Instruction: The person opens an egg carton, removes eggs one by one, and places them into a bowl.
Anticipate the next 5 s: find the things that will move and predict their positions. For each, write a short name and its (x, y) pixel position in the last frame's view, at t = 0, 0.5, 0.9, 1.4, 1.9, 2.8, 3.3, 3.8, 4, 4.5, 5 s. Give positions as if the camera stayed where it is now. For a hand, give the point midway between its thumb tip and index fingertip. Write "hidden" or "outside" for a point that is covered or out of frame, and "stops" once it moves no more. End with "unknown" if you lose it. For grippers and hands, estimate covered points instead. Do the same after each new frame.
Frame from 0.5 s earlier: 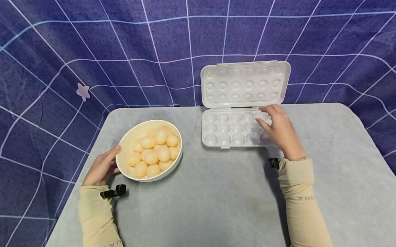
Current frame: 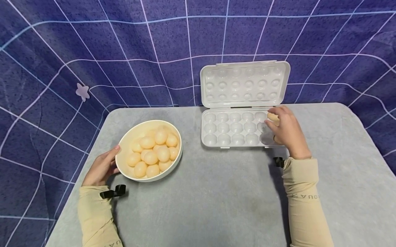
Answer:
pale brown egg: (277, 125) (277, 124) (276, 125) (279, 122) (274, 116) (232, 114) (208, 116) (193, 124) (187, 127) (175, 133) (169, 139)
right hand: (263, 116) (271, 122) (271, 123) (274, 120) (270, 114) (227, 113) (203, 116) (186, 124) (180, 126) (167, 132) (160, 138)

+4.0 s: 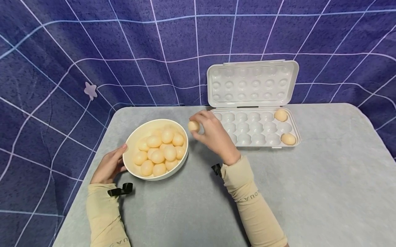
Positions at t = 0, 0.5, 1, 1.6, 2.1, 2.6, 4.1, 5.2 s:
pale brown egg: (194, 126) (181, 132) (175, 138) (172, 140) (175, 140) stops
right hand: (187, 126) (174, 131) (167, 137) (166, 138) (169, 136) (184, 133) (251, 125) (281, 133)

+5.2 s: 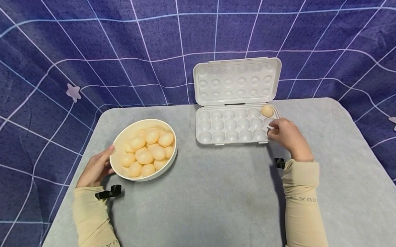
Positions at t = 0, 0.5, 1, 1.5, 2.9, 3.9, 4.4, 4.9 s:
pale brown egg: (274, 133) (274, 133) (273, 130) (262, 125) (200, 129) (172, 139) (164, 145) (163, 148)
right hand: (267, 129) (269, 134) (267, 128) (256, 123) (194, 128) (165, 139) (157, 144) (153, 146)

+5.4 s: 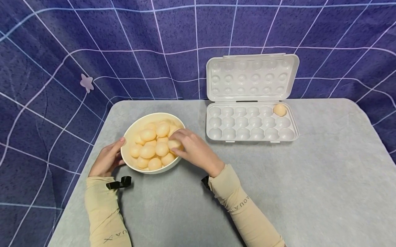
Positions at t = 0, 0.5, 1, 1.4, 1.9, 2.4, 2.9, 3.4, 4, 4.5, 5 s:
right hand: (166, 145) (168, 145) (171, 144) (170, 142) (182, 132) (206, 120) (229, 110) (245, 105) (263, 103) (271, 107) (275, 109)

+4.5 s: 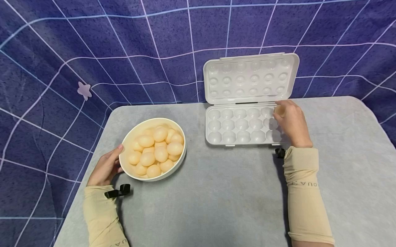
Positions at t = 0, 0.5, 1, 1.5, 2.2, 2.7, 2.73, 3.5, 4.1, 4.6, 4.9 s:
pale brown egg: (280, 110) (279, 111) (278, 111) (278, 111) (279, 108) (270, 102) (269, 102) (225, 108) (199, 116) (177, 129) (173, 131)
right hand: (271, 109) (276, 110) (275, 110) (274, 110) (274, 106) (266, 100) (265, 100) (221, 108) (194, 116) (173, 128) (168, 130)

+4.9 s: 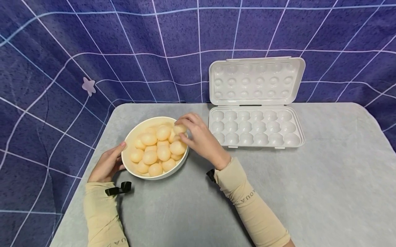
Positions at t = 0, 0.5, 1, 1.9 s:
pale brown egg: (179, 130) (172, 134) (169, 139) (167, 142)
right hand: (172, 129) (165, 134) (161, 138) (162, 140)

